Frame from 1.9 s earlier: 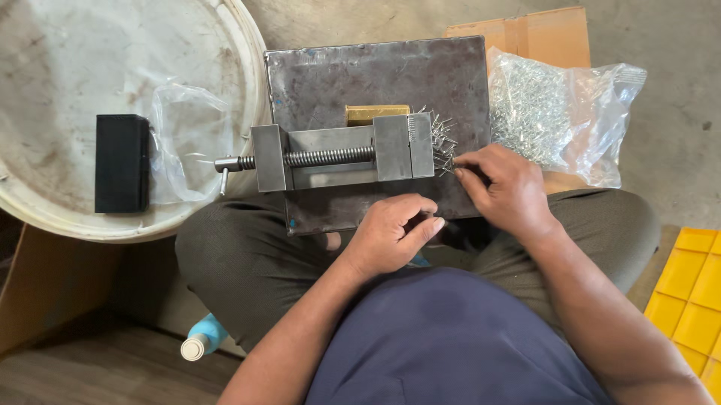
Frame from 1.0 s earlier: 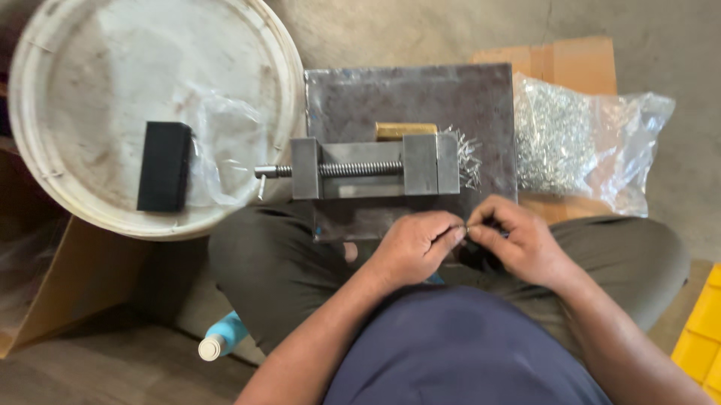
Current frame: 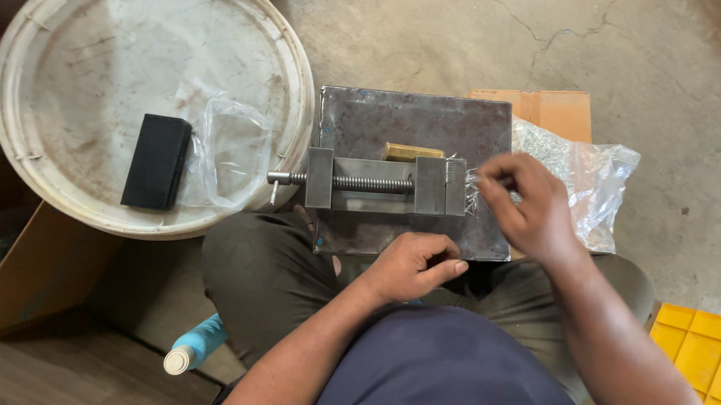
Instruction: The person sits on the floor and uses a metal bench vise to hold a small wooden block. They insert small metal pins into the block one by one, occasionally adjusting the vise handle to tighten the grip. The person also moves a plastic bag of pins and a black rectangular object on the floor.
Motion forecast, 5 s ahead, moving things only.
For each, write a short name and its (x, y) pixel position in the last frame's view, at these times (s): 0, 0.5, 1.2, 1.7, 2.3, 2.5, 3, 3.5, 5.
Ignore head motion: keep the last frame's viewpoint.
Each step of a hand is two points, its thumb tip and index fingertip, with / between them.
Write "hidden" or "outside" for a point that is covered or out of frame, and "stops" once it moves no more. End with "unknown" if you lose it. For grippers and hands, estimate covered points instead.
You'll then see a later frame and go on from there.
small metal pin: (474, 173) (453, 157) (452, 159) (455, 177) (454, 182) (454, 181) (451, 181) hidden hidden
left hand: (461, 267)/(454, 263) (460, 264)/(454, 260) (460, 262)/(456, 259) (459, 262)/(455, 256) (462, 265)/(457, 258) (463, 266)/(457, 259) (461, 263)/(457, 259) (458, 263)/(455, 255) (469, 249)/(468, 220)
right hand: (486, 180)/(490, 174) (461, 158)/(468, 153) (460, 160)/(467, 155) (467, 178)/(473, 172) (461, 186)/(467, 180) (462, 185)/(467, 179) (458, 187)/(464, 179) (483, 182)/(484, 173) (480, 238)/(474, 241)

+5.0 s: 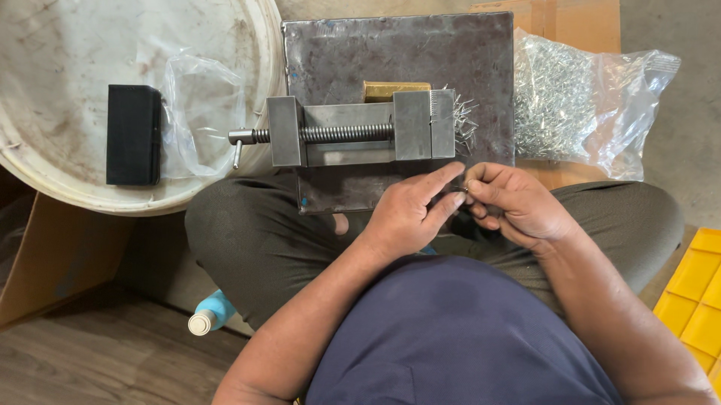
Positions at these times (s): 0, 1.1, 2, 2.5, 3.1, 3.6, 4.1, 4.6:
small metal pin: (464, 189) (458, 189) (466, 144) (437, 120) (462, 153) (452, 190) (444, 123) (440, 122)
left hand: (461, 198)/(461, 166) (453, 199)/(447, 203) (454, 202)/(453, 200) (449, 201)/(450, 201) (448, 199)/(450, 198) (446, 197)/(452, 198) (449, 208)/(449, 201) (449, 209)/(452, 201)
right hand: (478, 183)/(472, 187) (469, 187)/(466, 177) (477, 148)/(481, 142) (447, 120)/(451, 115) (471, 155)/(472, 144) (461, 191)/(465, 186) (458, 124)/(464, 121) (449, 121)/(455, 117)

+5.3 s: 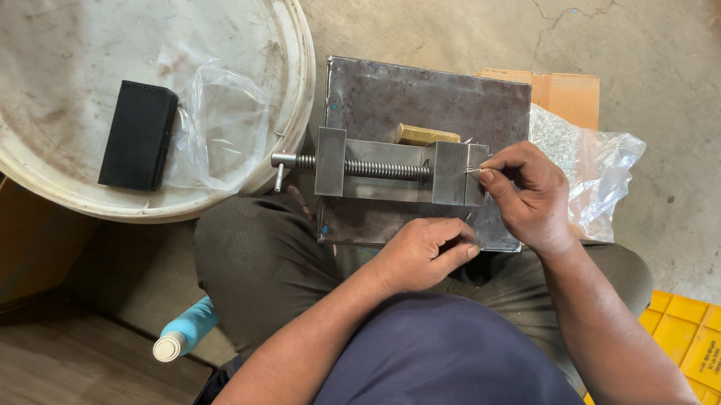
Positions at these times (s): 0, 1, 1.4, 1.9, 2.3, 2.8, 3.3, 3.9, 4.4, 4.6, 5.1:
small metal pin: (467, 217) (467, 217) (467, 217) (467, 217) (461, 240) (462, 244) (473, 174) (471, 171) (466, 172) (468, 170) (469, 185)
left hand: (475, 251)/(474, 243) (475, 252)/(472, 243) (465, 253)/(452, 256) (464, 253)/(455, 249) (474, 248)/(466, 245) (463, 249)/(464, 253) (465, 255)/(459, 246) stops
right hand: (482, 172)/(489, 171) (479, 176)/(484, 169) (497, 192)/(504, 185) (471, 228)/(477, 223) (475, 238)/(469, 239) (468, 247)/(470, 243) (484, 180)/(489, 174) (479, 174)/(485, 170) (477, 174)/(482, 170) (478, 173)/(483, 169) (479, 188)/(484, 183)

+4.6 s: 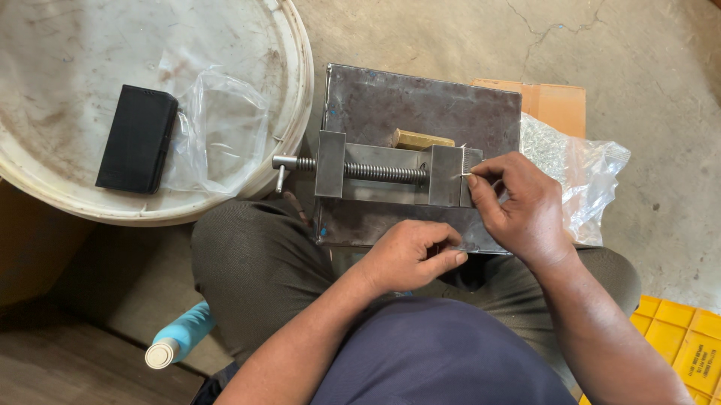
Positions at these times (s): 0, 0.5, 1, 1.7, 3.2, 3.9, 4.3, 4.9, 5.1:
small metal pin: (464, 175) (465, 190) hidden hidden hidden hidden hidden hidden hidden
small metal pin: hidden hidden hidden (470, 207) (461, 192) hidden hidden hidden hidden
right hand: (473, 178)/(478, 174) (474, 193)/(479, 188) (505, 182)/(507, 172) (476, 213)/(478, 207) (468, 193)/(474, 186) (513, 165)/(512, 155) (479, 183)/(481, 174) (486, 206)/(489, 199) (470, 223)/(472, 214)

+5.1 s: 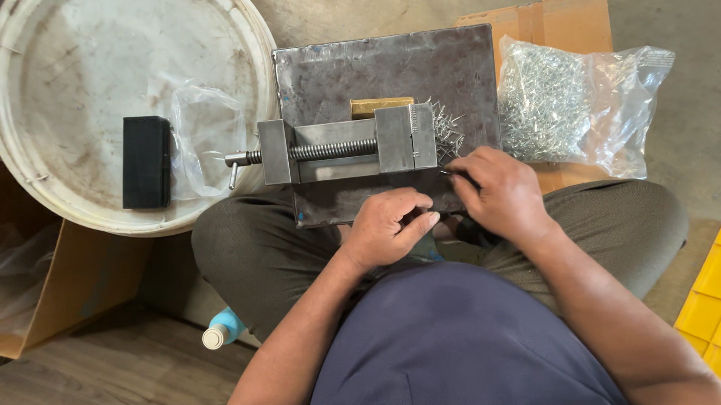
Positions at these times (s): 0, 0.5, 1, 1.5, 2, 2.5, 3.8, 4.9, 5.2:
brown cardboard box: (541, 81) (541, 81) (541, 81) (541, 81) (541, 81) (541, 81) (541, 81) (508, 97) (507, 99)
clear plastic bag of pins: (580, 107) (580, 107) (580, 107) (580, 107) (580, 107) (580, 107) (580, 107) (525, 97) (526, 102)
small metal pin: (445, 173) (443, 175) (435, 192) (436, 210) (435, 206) (421, 162) hidden hidden hidden
left hand: (435, 217)/(429, 208) (431, 217)/(425, 208) (433, 222)/(427, 210) (432, 222)/(427, 209) (430, 214)/(429, 209) (424, 218)/(423, 203) (426, 216)/(423, 205) (464, 209)/(439, 196) (463, 225)/(432, 201)
right hand: (454, 179)/(454, 170) (451, 180)/(448, 172) (439, 196)/(437, 177) (455, 220)/(444, 210) (443, 204)/(440, 201) (432, 160)/(438, 154) (500, 116)/(501, 105) (562, 149)/(569, 144) (567, 144)/(572, 139)

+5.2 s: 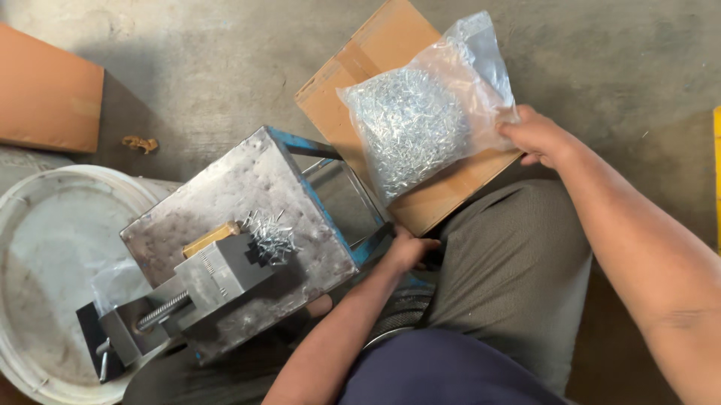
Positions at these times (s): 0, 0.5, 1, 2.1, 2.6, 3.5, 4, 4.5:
brown cardboard box: (411, 116) (420, 120) (422, 106) (422, 106) (422, 106) (444, 75) (443, 82) (517, 108)
clear plastic bag of pins: (426, 113) (439, 116) (445, 102) (445, 102) (445, 102) (474, 68) (473, 82) (558, 112)
left hand: (435, 241)/(407, 227) (432, 244)/(411, 222) (419, 276)/(413, 244) (142, 329)/(145, 312) (144, 305)/(173, 270) (171, 307)/(202, 293) (224, 286)/(242, 279) (207, 314)/(214, 302)
right hand: (495, 126)/(511, 112) (512, 136)/(531, 121) (551, 122)/(588, 101) (517, 163)/(519, 156) (578, 187)/(562, 183) (339, 99)/(332, 47) (335, 97)/(337, 55) (408, 91)/(421, 45)

